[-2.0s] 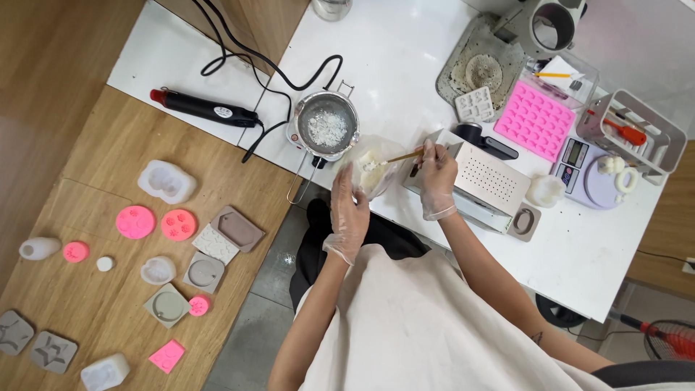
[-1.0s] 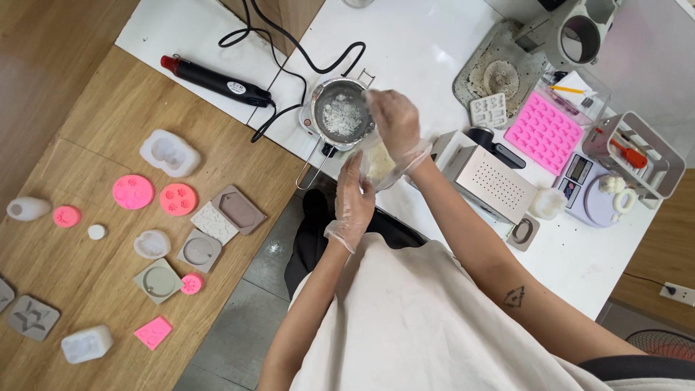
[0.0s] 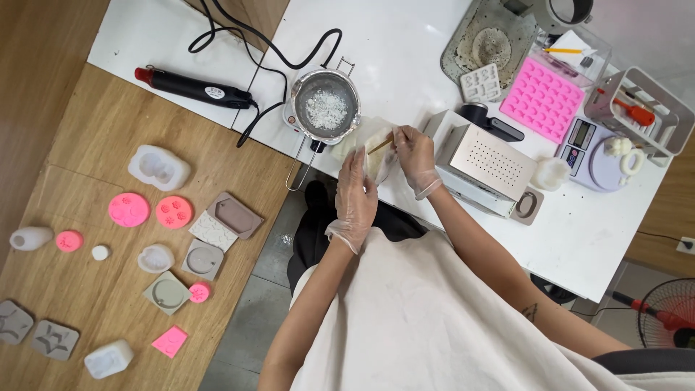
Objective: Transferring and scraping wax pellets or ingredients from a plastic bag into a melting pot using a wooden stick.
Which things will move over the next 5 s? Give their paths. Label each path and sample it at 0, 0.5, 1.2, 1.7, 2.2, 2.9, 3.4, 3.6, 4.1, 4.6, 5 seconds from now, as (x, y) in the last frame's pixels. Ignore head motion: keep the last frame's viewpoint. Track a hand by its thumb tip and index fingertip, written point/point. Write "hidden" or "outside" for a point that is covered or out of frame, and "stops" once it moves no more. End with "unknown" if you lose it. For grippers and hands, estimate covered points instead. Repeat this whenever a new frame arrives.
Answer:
gold long-handled spoon: (380, 146) (399, 138) (348, 90) (399, 108) (379, 146) (405, 142) (382, 88) (350, 104) (414, 147) (378, 152) (384, 152)
clear plastic bag of wax pellets: (369, 149) (377, 150) (377, 157) (380, 152) (367, 151) (380, 152) (383, 153) (378, 161) (386, 155) (373, 151) (376, 149)
right hand: (396, 130)/(390, 134) (425, 105)/(419, 123) (365, 75)/(361, 75) (440, 94)/(430, 93) (392, 137)/(388, 141) (434, 111)/(424, 126) (406, 68)/(398, 72) (358, 94)/(360, 100) (447, 132)/(440, 139) (390, 139)/(387, 141) (399, 136)/(395, 137)

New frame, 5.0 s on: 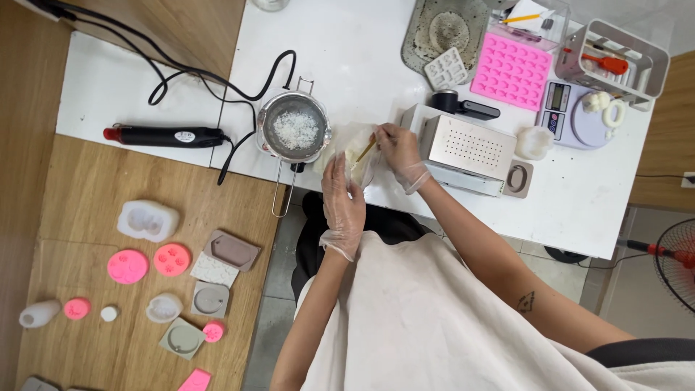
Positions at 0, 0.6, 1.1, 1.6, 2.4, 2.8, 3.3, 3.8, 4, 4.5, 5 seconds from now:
gold long-handled spoon: (365, 151) (384, 131) (328, 102) (383, 123) (365, 147) (379, 138) (344, 112) (324, 119) (380, 115) (358, 156) (372, 150)
left hand: (351, 182)/(342, 153) (344, 179)/(331, 150) (349, 185)/(335, 154) (348, 181)/(334, 152) (354, 185)/(345, 151) (345, 184)/(329, 154) (342, 184)/(324, 156) (346, 182)/(328, 152) (349, 180)/(330, 151) (350, 179)/(338, 153) (349, 183)/(337, 155)
right hand: (376, 132)/(373, 133) (410, 94)/(405, 108) (341, 90)/(339, 91) (419, 101)/(407, 108) (381, 125)/(375, 132) (403, 104)/(398, 121) (373, 71)/(364, 88) (347, 105)/(344, 108) (416, 87)/(406, 94) (369, 138)/(367, 142) (394, 126)/(386, 132)

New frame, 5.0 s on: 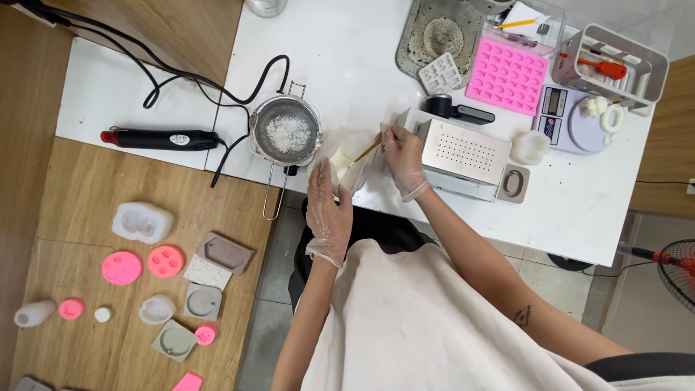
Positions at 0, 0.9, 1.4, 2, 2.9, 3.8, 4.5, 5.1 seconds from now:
gold long-handled spoon: (364, 154) (330, 101) (358, 117) (372, 158) (379, 140) (345, 118) (347, 164) (355, 161)
clear plastic bag of wax pellets: (347, 157) (354, 159) (361, 160) (356, 158) (347, 161) (356, 162) (331, 163) (337, 165)
left hand: (339, 187)/(326, 159) (345, 186)/(330, 156) (349, 189)/(334, 158) (362, 189)/(356, 157) (337, 189)/(320, 157) (343, 188)/(327, 159) (340, 192)/(330, 162) (338, 194)/(328, 164)
right hand: (385, 130)/(378, 137) (350, 78)/(346, 85) (394, 96)/(385, 100) (385, 142)/(382, 146) (401, 100)/(397, 118) (372, 100)/(367, 105) (361, 150)/(354, 154) (378, 148)/(367, 154)

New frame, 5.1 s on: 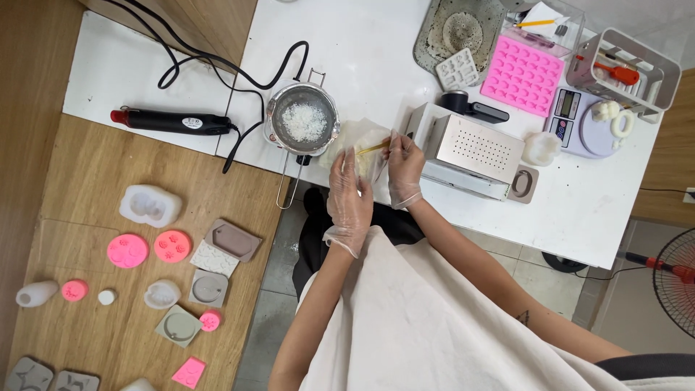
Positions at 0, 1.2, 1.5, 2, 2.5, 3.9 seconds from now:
gold long-handled spoon: (374, 148) (354, 111) (373, 111) (381, 137) (372, 145) (342, 104)
clear plastic bag of wax pellets: (359, 150) (377, 154) (381, 150) (374, 151) (367, 153) (373, 152)
right hand: (398, 135)/(387, 141) (362, 101)/(371, 111) (404, 93)/(395, 102) (393, 136)/(393, 136) (383, 123)/(382, 133) (357, 85)/(355, 87)

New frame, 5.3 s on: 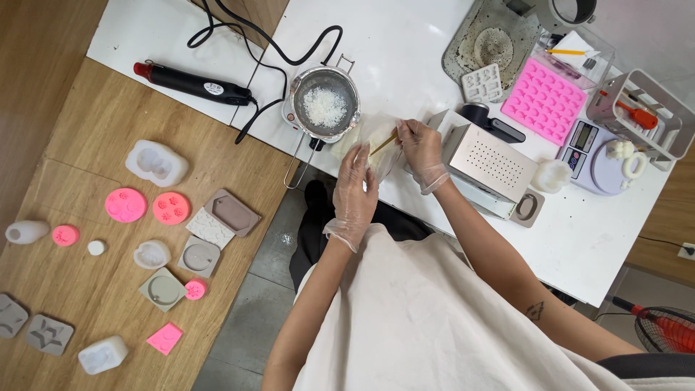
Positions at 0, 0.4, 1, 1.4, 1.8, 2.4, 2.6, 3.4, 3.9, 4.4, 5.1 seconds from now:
gold long-handled spoon: (381, 146) (396, 137) (393, 89) (358, 107) (418, 132) (374, 138) (376, 141) (385, 143) (400, 127) (377, 76) (415, 121)
left hand: (369, 168)/(369, 141) (359, 165)/(355, 137) (361, 167)/(354, 141) (362, 163)/(356, 138) (365, 165)/(361, 141) (364, 169)/(357, 143) (362, 171)/(357, 144) (363, 168)/(359, 140) stops
right hand: (401, 123)/(395, 132) (424, 106)/(417, 118) (433, 60)/(423, 69) (376, 100)/(375, 100) (446, 114)/(443, 124) (387, 131)/(386, 132) (387, 129)/(385, 131) (403, 114)/(400, 127) (426, 90)/(422, 104) (407, 45)/(402, 50) (449, 96)/(442, 101)

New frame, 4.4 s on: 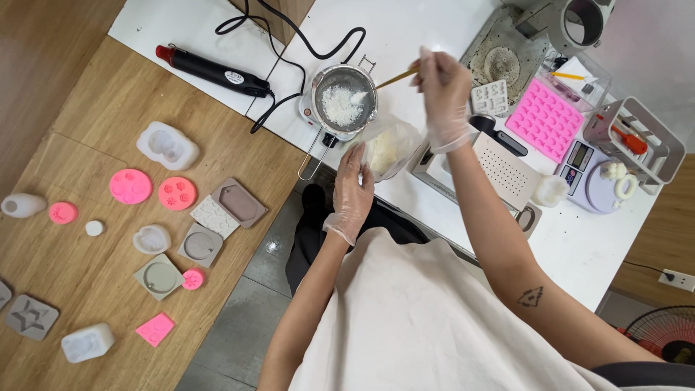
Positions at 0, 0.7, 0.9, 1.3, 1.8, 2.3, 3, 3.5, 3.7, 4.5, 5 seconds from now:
gold long-handled spoon: (389, 83) (421, 129) (393, 156) (393, 147) (383, 151) (405, 137) (371, 117) (382, 148) (376, 152) (409, 139) (358, 102)
clear plastic bag of wax pellets: (387, 149) (381, 153) (383, 149) (380, 148) (377, 149) (382, 150) (378, 157) (375, 152) (371, 154) (384, 154) (379, 155)
right hand: (420, 57)/(415, 61) (456, 108)/(448, 112) (406, 150)/(410, 148) (402, 139)/(404, 139) (403, 130)/(396, 138) (435, 106)/(424, 119) (386, 109)/(383, 111) (396, 138)/(395, 139) (393, 138)/(388, 140) (439, 108)/(428, 120) (374, 94)/(381, 106)

